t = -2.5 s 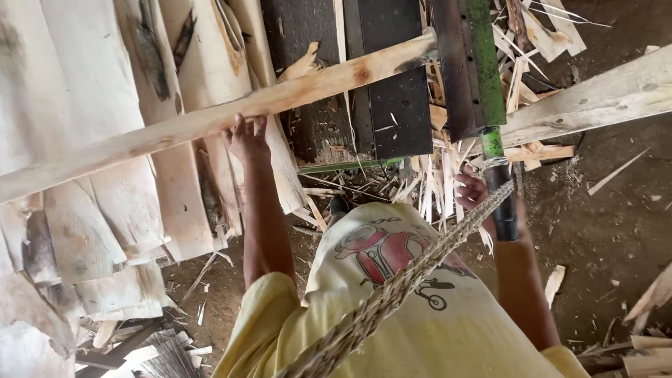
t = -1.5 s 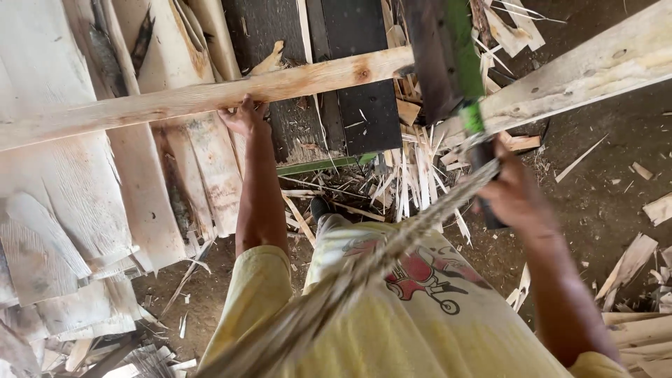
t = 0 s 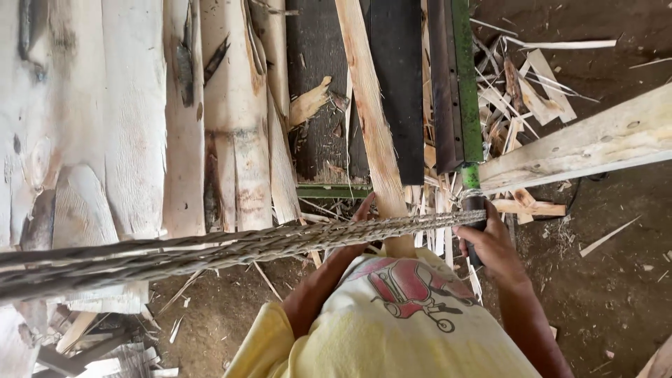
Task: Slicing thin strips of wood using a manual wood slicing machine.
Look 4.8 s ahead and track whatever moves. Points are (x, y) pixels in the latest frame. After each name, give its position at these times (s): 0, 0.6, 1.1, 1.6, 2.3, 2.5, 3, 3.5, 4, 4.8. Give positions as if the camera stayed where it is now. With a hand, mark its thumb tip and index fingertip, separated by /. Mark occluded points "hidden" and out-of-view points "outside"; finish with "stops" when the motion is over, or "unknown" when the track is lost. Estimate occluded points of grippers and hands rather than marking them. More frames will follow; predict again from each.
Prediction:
long narrow wood strip: (370, 105) (407, 109) (410, 93) (411, 85) (413, 98) (413, 102) (413, 102) (393, 124) (396, 132) (394, 120)
green slicer blade lever with black handle: (458, 84) (466, 79) (462, 82) (449, 90) (442, 100) (448, 96) (438, 100) (455, 107) stops
left hand: (381, 209)/(377, 190) (400, 228)/(397, 202) (401, 191)/(393, 159) (401, 158)/(398, 129) (404, 143)/(400, 118) (405, 145)/(400, 120) (404, 151)/(397, 125) (390, 180)/(392, 175) (400, 215)/(399, 203) (389, 165)/(385, 159)
right hand: (454, 231)/(465, 204) (453, 231)/(466, 203) (452, 230)/(466, 202) (445, 231)/(462, 201) (443, 224)/(464, 196) (457, 224)/(475, 194) (442, 233)/(455, 210) (456, 219)/(455, 207) (407, 188)/(407, 187) (446, 240)/(441, 241)

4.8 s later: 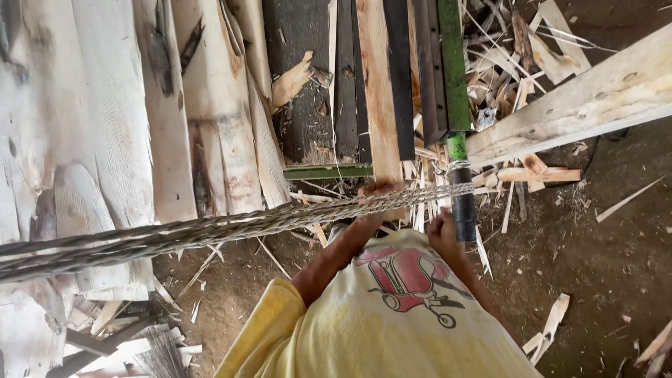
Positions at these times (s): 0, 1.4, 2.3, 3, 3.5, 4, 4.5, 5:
long narrow wood strip: (379, 89) (318, 79) outside hidden hidden hidden hidden hidden
wide veneer sheet with knot hole: (74, 94) (74, 94) (74, 94) (74, 94) (74, 94) (74, 94) outside outside
left hand: (377, 139)/(373, 133) (357, 174)/(359, 174) outside (169, 256)/(162, 248) (175, 219)/(148, 211) (130, 238)/(96, 239) (77, 247)/(45, 251) (79, 246)/(64, 252)
right hand: (445, 214)/(440, 215) (372, 229)/(372, 230) outside/(19, 374) (284, 271)/(282, 267) (285, 257)/(282, 250) (204, 221)/(211, 204) (191, 215)/(199, 203) (228, 210)/(243, 185)

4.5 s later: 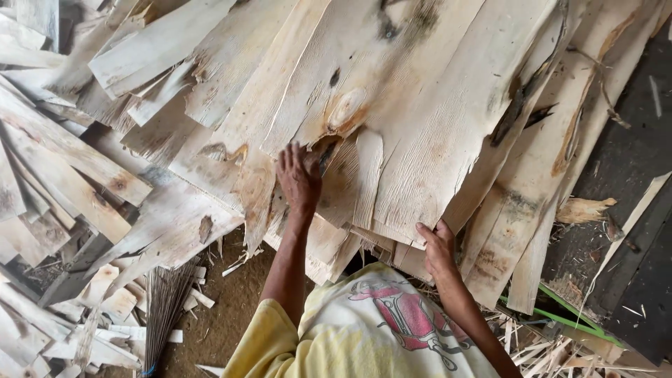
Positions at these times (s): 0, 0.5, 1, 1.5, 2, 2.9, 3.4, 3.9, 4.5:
wide veneer sheet with knot hole: (420, 84) (428, 79) (426, 90) (458, 97) (495, 110) (542, 157) (533, 152) (542, 184) (552, 220)
dark bark piece: hidden hidden hidden hidden hidden (590, 114) (591, 116) (591, 111) (599, 161)
left hand: (318, 162)/(296, 141) (309, 158)/(289, 148) (313, 152)/(314, 144) (362, 183)/(370, 174) (439, 187)/(439, 184) (431, 215)/(415, 173) (412, 205)/(401, 161) (404, 178)/(398, 172) (476, 219)/(470, 186)
right hand: (418, 224)/(424, 217) (446, 247)/(472, 239) (427, 249)/(465, 227) (402, 219)/(433, 192) (431, 212)/(453, 188) (412, 251)/(427, 245) (484, 306)/(517, 312) (519, 325)/(536, 321) (557, 332)/(568, 329)

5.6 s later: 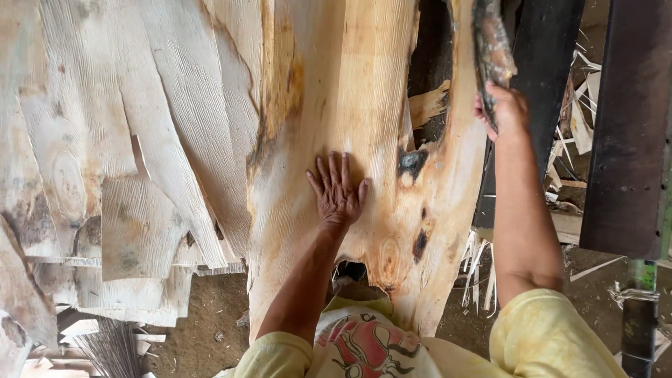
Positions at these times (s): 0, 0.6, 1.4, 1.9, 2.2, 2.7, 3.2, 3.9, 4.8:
green slicer blade lever with black handle: (635, 121) (635, 121) (635, 121) (635, 121) (635, 121) (635, 121) (635, 121) (629, 165) (619, 166)
wide veneer sheet with knot hole: (362, 131) (369, 135) (356, 154) (375, 161) (427, 186) (447, 166) (445, 154) (443, 139) (428, 141)
dark bark piece: (494, 53) (606, 66) hidden hidden hidden (589, 135) stops
left hand: (365, 181)/(341, 153) (368, 181)/(344, 153) (249, 267)/(236, 253) (277, 270)/(275, 255) (288, 285)/(282, 265) (330, 268)/(325, 250) (337, 255)/(323, 243) (441, 303)/(434, 304) (443, 285)/(441, 285)
right hand: (486, 83)/(482, 87) (559, 170)/(554, 147) (434, 260)/(438, 248) (443, 319)/(461, 287) (501, 317)/(523, 291) (479, 269)/(483, 250) (477, 251)/(482, 240) (641, 343)/(602, 299) (576, 331)/(600, 290)

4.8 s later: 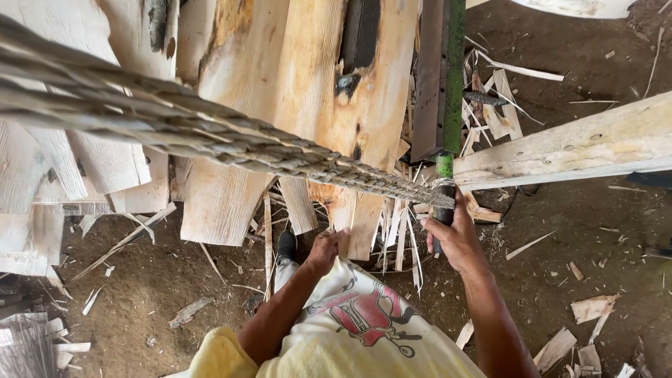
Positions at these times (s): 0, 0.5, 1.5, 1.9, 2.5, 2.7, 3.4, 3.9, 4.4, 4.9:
green slicer blade lever with black handle: (441, 79) (433, 79) (441, 110) (437, 89) (430, 85) (424, 85) (427, 90) (429, 81) (427, 85) (434, 82)
wide veneer sheet with knot hole: (310, 94) (308, 90) (288, 124) (290, 89) (280, 95) (300, 86) (298, 89) (302, 80) (299, 81) (296, 89)
left hand: (347, 230)/(348, 234) (354, 233)/(354, 233) (248, 199)/(255, 194) (240, 185)/(247, 177) (241, 174)/(251, 167) (267, 182)/(271, 177) (340, 211)/(324, 201) (342, 208)/(335, 210) (345, 212)/(341, 213) (346, 214)/(343, 215)
right hand: (423, 219)/(441, 182) (419, 219)/(439, 180) (408, 213)/(429, 179) (419, 222)/(439, 181) (416, 227)/(435, 187) (413, 228)/(434, 189) (408, 226)/(429, 190) (411, 227)/(432, 188) (414, 227)/(434, 186) (418, 226)/(438, 191)

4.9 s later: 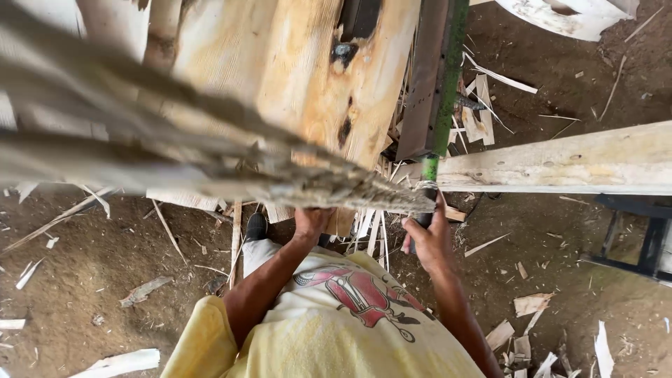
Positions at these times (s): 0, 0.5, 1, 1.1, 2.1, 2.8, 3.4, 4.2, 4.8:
green slicer blade lever with black handle: (436, 79) (427, 77) (426, 73) (417, 81) (431, 85) (408, 102) (439, 95) (461, 71) (461, 71)
wide veneer sheet with knot hole: (294, 68) (283, 78) (244, 110) (291, 82) (295, 65) (287, 81) (309, 65) (345, 48) (355, 36)
left hand: (331, 203)/(328, 204) (321, 208)/(318, 208) (322, 211)/(320, 213) (323, 212)/(321, 213) (336, 191)/(330, 192) (329, 202)/(328, 201) (338, 192)/(335, 194) (335, 156)/(329, 152) (393, 119)/(396, 96)
right hand: (405, 220)/(427, 188) (406, 221)/(423, 190) (393, 209)/(409, 183) (382, 213)/(403, 190) (403, 211)/(423, 184) (378, 216)/(398, 199) (410, 209)/(422, 194) (365, 194)/(384, 180) (361, 197)/(377, 171)

